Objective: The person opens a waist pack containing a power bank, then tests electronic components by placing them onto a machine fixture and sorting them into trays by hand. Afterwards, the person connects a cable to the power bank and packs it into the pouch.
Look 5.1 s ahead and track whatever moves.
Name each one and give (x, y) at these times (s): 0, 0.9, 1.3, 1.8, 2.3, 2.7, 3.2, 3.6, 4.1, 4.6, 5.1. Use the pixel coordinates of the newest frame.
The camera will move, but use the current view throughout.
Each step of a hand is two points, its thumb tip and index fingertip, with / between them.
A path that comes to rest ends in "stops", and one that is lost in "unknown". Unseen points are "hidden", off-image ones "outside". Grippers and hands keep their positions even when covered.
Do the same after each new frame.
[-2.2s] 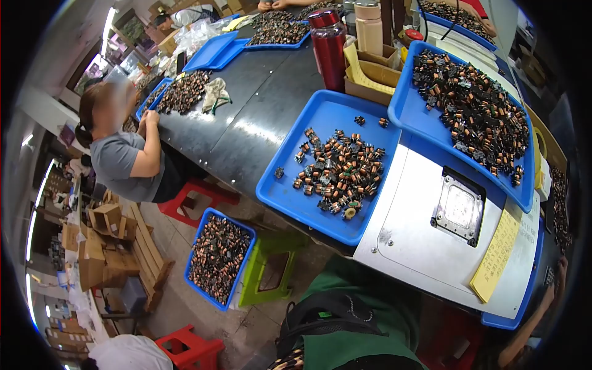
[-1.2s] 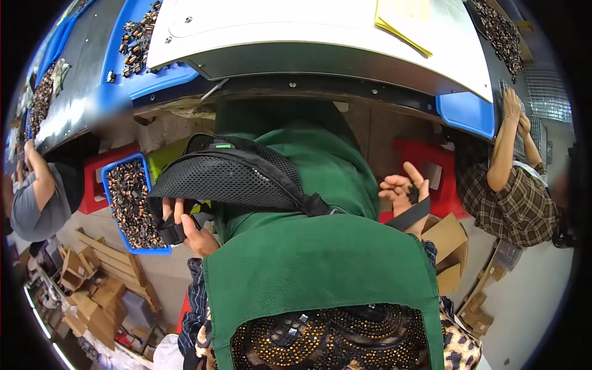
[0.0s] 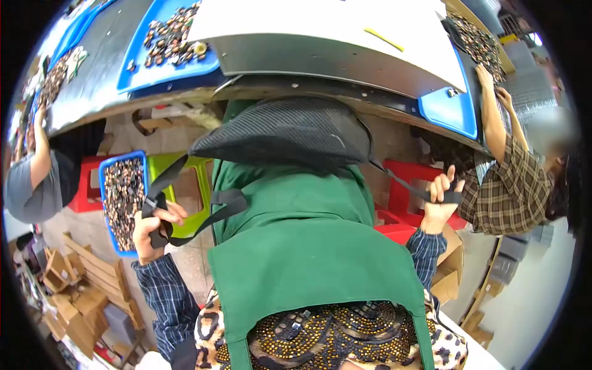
black mesh waist pack: (282, 135) (286, 186) (285, 179) (288, 179) (287, 155) (291, 147) (295, 148) (301, 146) stops
left hand: (154, 220)/(175, 218) (198, 238)/(201, 230) (180, 191)/(191, 182) (227, 173)/(230, 144) (227, 159)/(217, 133) (245, 147)/(234, 122) (259, 151)/(258, 130) (259, 150)/(262, 129) (254, 143)/(264, 125) (259, 135)/(260, 125) (255, 132)/(249, 132)
right hand: (465, 179)/(452, 164) (396, 169)/(393, 159) (311, 161)/(312, 128) (331, 145)/(328, 136) (340, 132)/(336, 123) (344, 139)/(351, 123) (343, 130)/(345, 121) (344, 129)/(342, 122) (338, 136)/(341, 110) (344, 132)/(340, 115) (333, 127)/(336, 129)

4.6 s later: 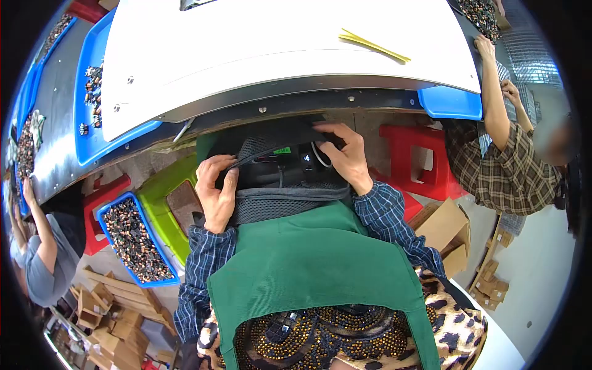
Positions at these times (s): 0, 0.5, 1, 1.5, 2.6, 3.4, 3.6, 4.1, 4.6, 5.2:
black mesh waist pack: (282, 174) (279, 179) (268, 177) (264, 178) (267, 165) (265, 163) (268, 166) (274, 167) (277, 171) (272, 181)
left hand: (232, 172)/(231, 162) (227, 179)/(221, 181) (219, 167)/(209, 183) (217, 174)/(210, 187) (234, 149)/(236, 137) (232, 142)/(234, 130) (234, 143)/(235, 131) (230, 145)/(232, 130) (230, 146)/(233, 129) (234, 157)/(232, 143)
right hand: (325, 145)/(318, 125) (311, 150)/(315, 150) (294, 138)/(297, 146) (286, 137)/(288, 142) (291, 140)/(291, 126) (299, 130)/(292, 122) (299, 129)/(295, 124) (307, 132)/(302, 126) (306, 144)/(300, 135) (304, 153)/(301, 132)

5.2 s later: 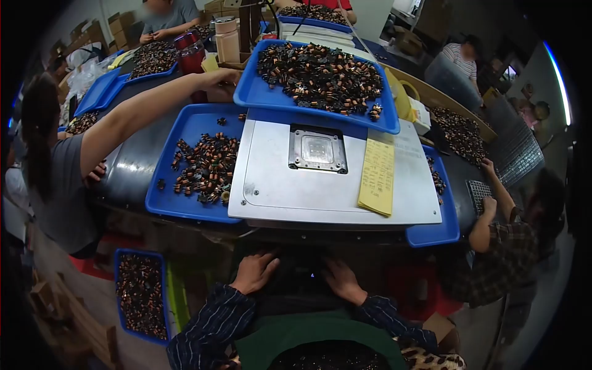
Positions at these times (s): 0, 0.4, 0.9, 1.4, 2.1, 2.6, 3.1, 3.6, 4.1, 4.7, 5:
small copper coil inductor: hidden hidden hidden (368, 108) (333, 134) (319, 145) (370, 93) hidden hidden hidden hidden
small copper coil inductor: hidden hidden hidden hidden hidden hidden (302, 100) (303, 89) (303, 111) (306, 116) (311, 129)
small copper coil inductor: hidden hidden hidden hidden hidden hidden hidden (369, 110) (319, 143) (316, 146) (333, 121)
left hand: (276, 261)/(275, 251) (280, 270)/(276, 260) (248, 222)/(256, 213) (311, 103)/(304, 93) (308, 104)/(302, 97) (311, 110)/(305, 98) (310, 107)/(301, 97) (301, 95)/(303, 86) (303, 105)/(305, 101) (304, 115)/(305, 110) (307, 131)/(311, 122)
right hand: (323, 270)/(324, 255) (327, 284)/(326, 271) (401, 191)/(390, 177) (370, 113)/(369, 106) (327, 144)/(321, 131) (321, 148)/(315, 141) (371, 93)/(365, 89) (365, 112)/(372, 109) (321, 145)/(316, 138) (319, 147)/(314, 141) (339, 120)/(335, 116)

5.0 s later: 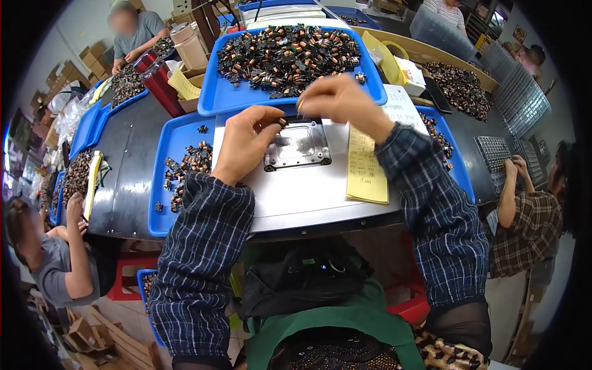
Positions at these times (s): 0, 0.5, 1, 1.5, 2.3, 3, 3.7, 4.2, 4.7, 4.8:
small copper coil inductor: (280, 123) (298, 140) (300, 143) hidden hidden hidden hidden hidden hidden hidden
small copper coil inductor: hidden (332, 81) (348, 65) (295, 136) (327, 83) hidden hidden hidden hidden hidden
small copper coil inductor: hidden hidden hidden hidden hidden (259, 94) (295, 137) (296, 138) (253, 121) hidden
small copper coil inductor: hidden hidden hidden hidden hidden (354, 62) (305, 107) (303, 113) (299, 132) (296, 135)
left hand: (276, 127)/(279, 115) (291, 139)/(297, 132) (291, 141)/(299, 135) (192, 149)/(190, 138) (271, 89)/(267, 84) (258, 99)/(258, 88) (290, 141)/(294, 129) (293, 142)/(295, 130) (249, 132)/(246, 119) (211, 138)/(207, 127)
right hand: (308, 106)/(304, 102) (335, 84)/(338, 77) (342, 61)/(341, 65) (297, 135)/(293, 125) (329, 77)/(321, 75) (357, 74)/(359, 73) (307, 99)/(303, 97) (303, 109)/(302, 107) (300, 128)/(298, 124) (296, 134)/(295, 130)

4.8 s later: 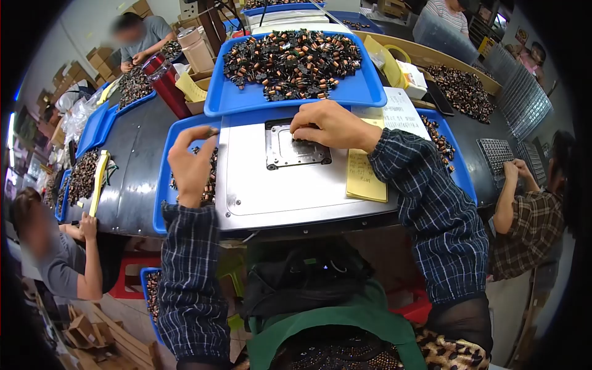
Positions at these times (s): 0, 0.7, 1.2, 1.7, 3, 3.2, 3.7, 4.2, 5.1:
small copper coil inductor: hidden hidden (332, 81) (312, 100) (294, 137) (295, 137) (363, 79) hidden hidden
small copper coil inductor: hidden hidden (276, 93) (263, 98) (261, 101) (256, 102) (296, 132) hidden hidden
left hand: (215, 139)/(212, 128) (275, 94)/(271, 93) (278, 99)/(271, 94) (264, 103)/(264, 90) (263, 107)/(259, 103) (262, 109)/(260, 101) (291, 137)/(295, 128) (299, 142)/(307, 138) (214, 139)/(213, 123)
right hand: (297, 135)/(296, 132) (296, 130)/(296, 125) (332, 74)/(335, 77) (315, 100)/(315, 95) (296, 140)/(297, 131) (296, 136)/(296, 128) (356, 59)/(344, 57) (345, 85)/(339, 77) (339, 89)/(335, 80)

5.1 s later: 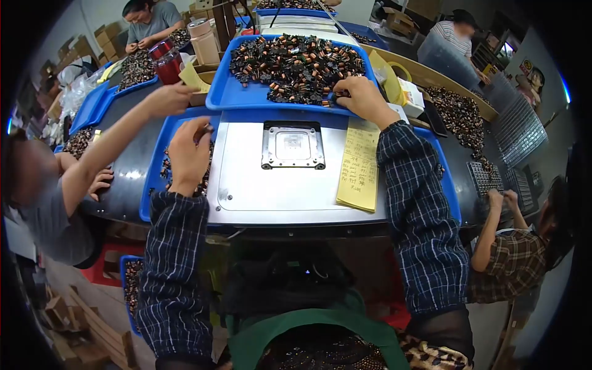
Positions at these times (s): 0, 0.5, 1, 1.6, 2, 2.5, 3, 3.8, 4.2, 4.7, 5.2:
black mesh waist pack: (289, 281) (289, 281) (289, 281) (289, 281) (285, 278) (290, 275) (288, 289) (303, 275) (295, 272) (288, 279) (288, 261)
small copper coil inductor: (333, 97) (311, 102) (294, 144) (301, 119) (166, 152) hidden hidden hidden hidden hidden hidden
left hand: (211, 133)/(212, 116) (272, 90)/(264, 88) (275, 95)/(276, 89) (203, 218)/(191, 206) (263, 260)/(263, 252) (269, 248)/(273, 240) (286, 255)/(293, 244) (293, 255)/(294, 252) (298, 247)/(296, 239) (273, 256)/(268, 248) (269, 103)/(275, 95)
right hand: (338, 99)/(335, 90) (315, 109)/(312, 101) (297, 147)/(299, 137) (305, 127)/(302, 122) (173, 153)/(172, 146) (248, 140)/(224, 118) (382, 198)/(381, 168) (351, 145)/(351, 120) (374, 123)/(374, 107) (375, 125)/(375, 111) (350, 82)/(348, 63)

